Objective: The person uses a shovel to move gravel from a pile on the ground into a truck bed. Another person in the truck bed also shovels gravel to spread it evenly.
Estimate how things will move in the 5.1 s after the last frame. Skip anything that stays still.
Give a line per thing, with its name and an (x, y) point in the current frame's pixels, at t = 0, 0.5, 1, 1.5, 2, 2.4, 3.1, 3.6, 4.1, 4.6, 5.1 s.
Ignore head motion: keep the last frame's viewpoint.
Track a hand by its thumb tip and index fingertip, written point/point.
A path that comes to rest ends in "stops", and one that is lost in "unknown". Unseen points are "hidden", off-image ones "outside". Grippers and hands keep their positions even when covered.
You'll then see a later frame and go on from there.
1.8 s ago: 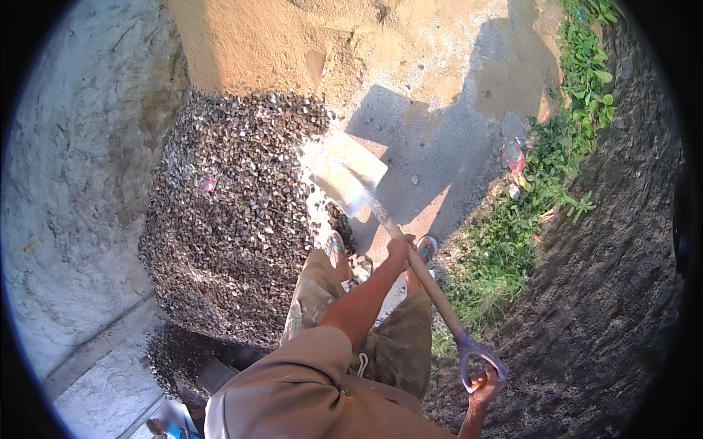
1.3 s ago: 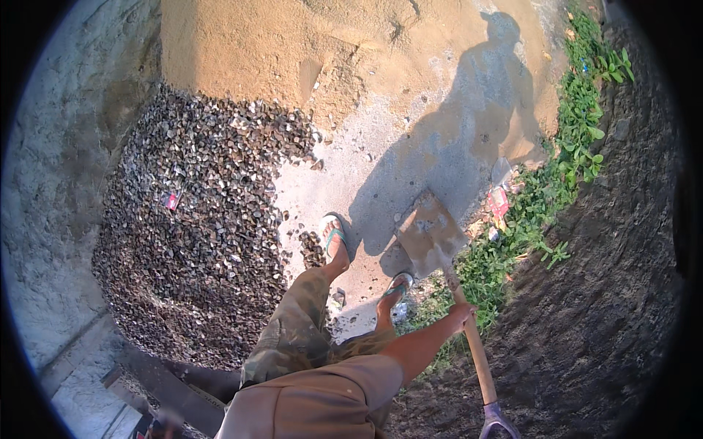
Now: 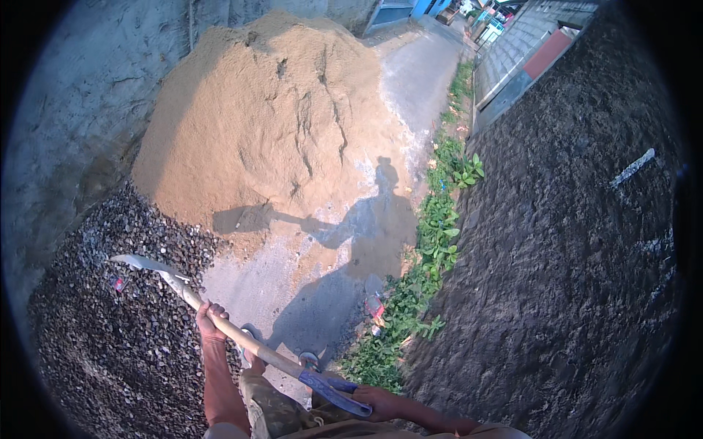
shovel with wooden shaft and purple handle: (225, 326) (278, 394) outside outside outside outside outside outside (239, 432) (167, 378) (255, 421)
left hand: (206, 301)/(208, 307) (299, 380)/(303, 380) outside outside outside outside outside outside (254, 429)/(253, 432) (184, 377)/(183, 380) (267, 413)/(266, 415)
right hand: (356, 415)/(347, 402) outside/(361, 436) outside outside outside outside outside outside outside outside outside

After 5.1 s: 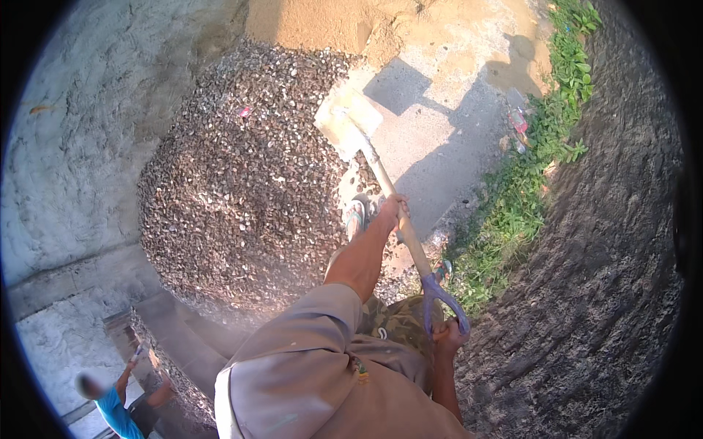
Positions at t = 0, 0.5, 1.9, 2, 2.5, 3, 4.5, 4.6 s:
shovel with wooden shaft and purple handle: (391, 198) (428, 273) (326, 57) (324, 60) (317, 109) (336, 267) (391, 225) (393, 225)
left hand: (405, 198)/(404, 200) (439, 273)/(436, 275) (356, 272)/(358, 275) (393, 300)/(389, 302) (341, 297)/(350, 293) (440, 341)/(446, 342) (387, 233)/(399, 230) (385, 231)/(396, 229)
right hand: (450, 321)/(452, 321) (475, 367)/(472, 370) (392, 71)/(380, 60) (386, 79)/(371, 69) (325, 63)/(317, 53) (328, 241)/(313, 229) (483, 193)/(484, 192) (486, 194)/(488, 194)

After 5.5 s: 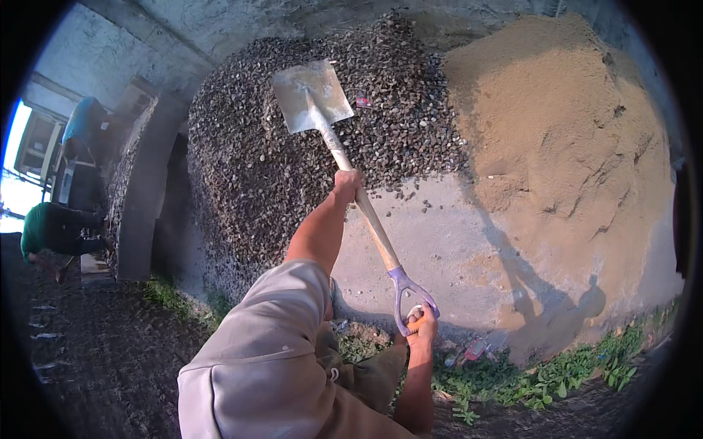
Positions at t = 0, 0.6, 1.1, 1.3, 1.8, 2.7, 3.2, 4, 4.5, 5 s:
shovel with wooden shaft and purple handle: (354, 187) (387, 310) (315, 281) (312, 281) (328, 190) (301, 275) (302, 289) (370, 273) (301, 264) (306, 289)
left hand: (362, 172)/(361, 177) (403, 310)/(403, 314) (323, 280)/(327, 281) (322, 282)/(323, 285) (330, 178)/(318, 178) (315, 271)/(313, 274) (312, 291)/(311, 293) (384, 269)/(381, 271) (317, 262)/(315, 265) (314, 287)/(315, 289)
right hand: (426, 304)/(423, 308) (466, 394)/(467, 396) (358, 349)/(358, 351) (364, 363)/(363, 366) (403, 299)/(402, 304) (356, 329)/(358, 330) (361, 361)/(361, 365) (459, 365)/(458, 367) (357, 322)/(357, 324) (358, 360)/(357, 363)

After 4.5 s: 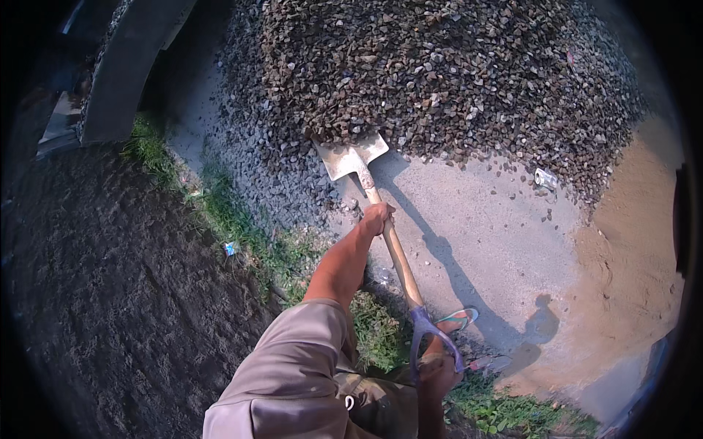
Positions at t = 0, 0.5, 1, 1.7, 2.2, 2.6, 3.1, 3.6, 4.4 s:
shovel with wooden shaft and purple handle: (383, 217) (364, 243) (515, 180) (427, 303) (342, 222) (361, 237) (549, 184) (475, 267) (283, 387)
left hand: (397, 212)/(393, 215) (371, 237)/(371, 241) (527, 181)/(512, 166) (437, 292)/(437, 296) (350, 218)/(350, 218) (373, 230)/(371, 230) (553, 196)/(534, 176) (254, 276)/(252, 277) (252, 280)/(252, 286)
right hand: (450, 361)/(449, 363) (399, 362)/(397, 366) (481, 334)/(477, 339) (491, 425)/(489, 427) (407, 331)/(405, 333) (409, 361)/(407, 363) (507, 375)/(504, 374) (525, 396)/(522, 396) unknown

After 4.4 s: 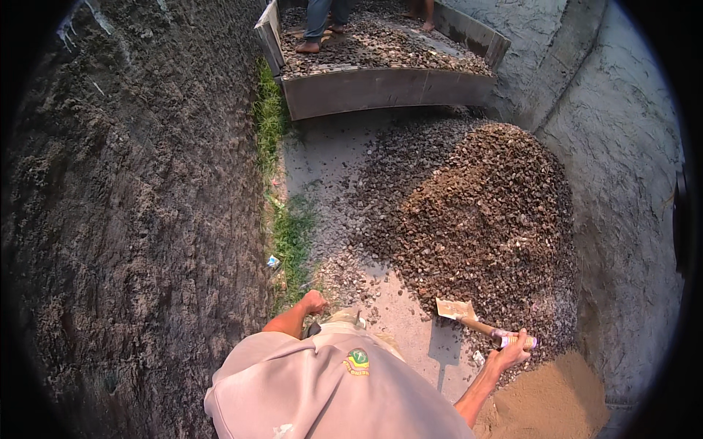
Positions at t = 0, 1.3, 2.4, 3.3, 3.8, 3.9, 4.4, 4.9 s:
shovel with wooden shaft and purple handle: (481, 327) (400, 241) (344, 209) (338, 228) (343, 221) (343, 229) (345, 238) (345, 232)
left hand: (326, 305)/(321, 308) (288, 90)/(270, 97) (306, 74)/(286, 72) (320, 71)/(306, 70) (337, 69)/(320, 66) (348, 65)/(333, 64) (300, 73)/(280, 71) (327, 58)/(310, 60)
right hand: (525, 329)/(522, 337) (372, 222)/(388, 221) (338, 219)/(337, 222) (346, 245)/(338, 243) (342, 238)/(331, 238) (343, 246)/(334, 245) (349, 256)/(342, 254) (342, 244)/(338, 246)

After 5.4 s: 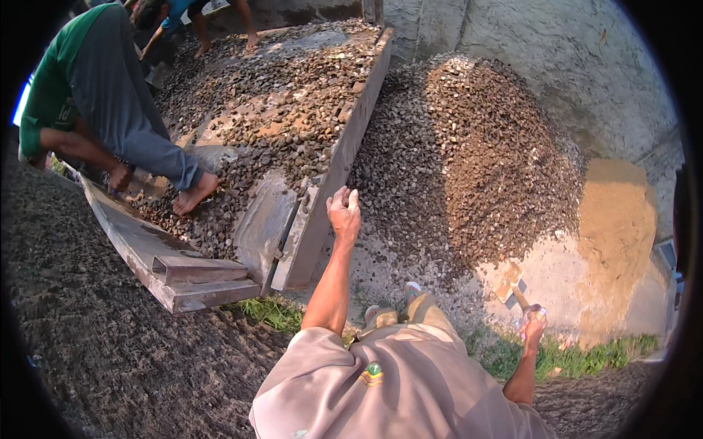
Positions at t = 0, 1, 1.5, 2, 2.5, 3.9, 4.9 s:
shovel with wooden shaft and purple handle: (521, 299) (548, 312) (566, 321) (574, 315) (562, 303) (555, 298) (559, 296)
left hand: (365, 196)/(352, 188) (384, 291)/(381, 293) (401, 308)/(396, 310) (403, 310)/(398, 315) (414, 311)/(406, 311) (406, 327)/(396, 335) (400, 335)/(393, 334)
right hand: (536, 318)/(536, 317) (568, 324)/(567, 327) (585, 333)/(583, 337) (582, 324)/(582, 324) (581, 305)/(581, 305) (569, 290)/(570, 291) (576, 288)/(576, 289)

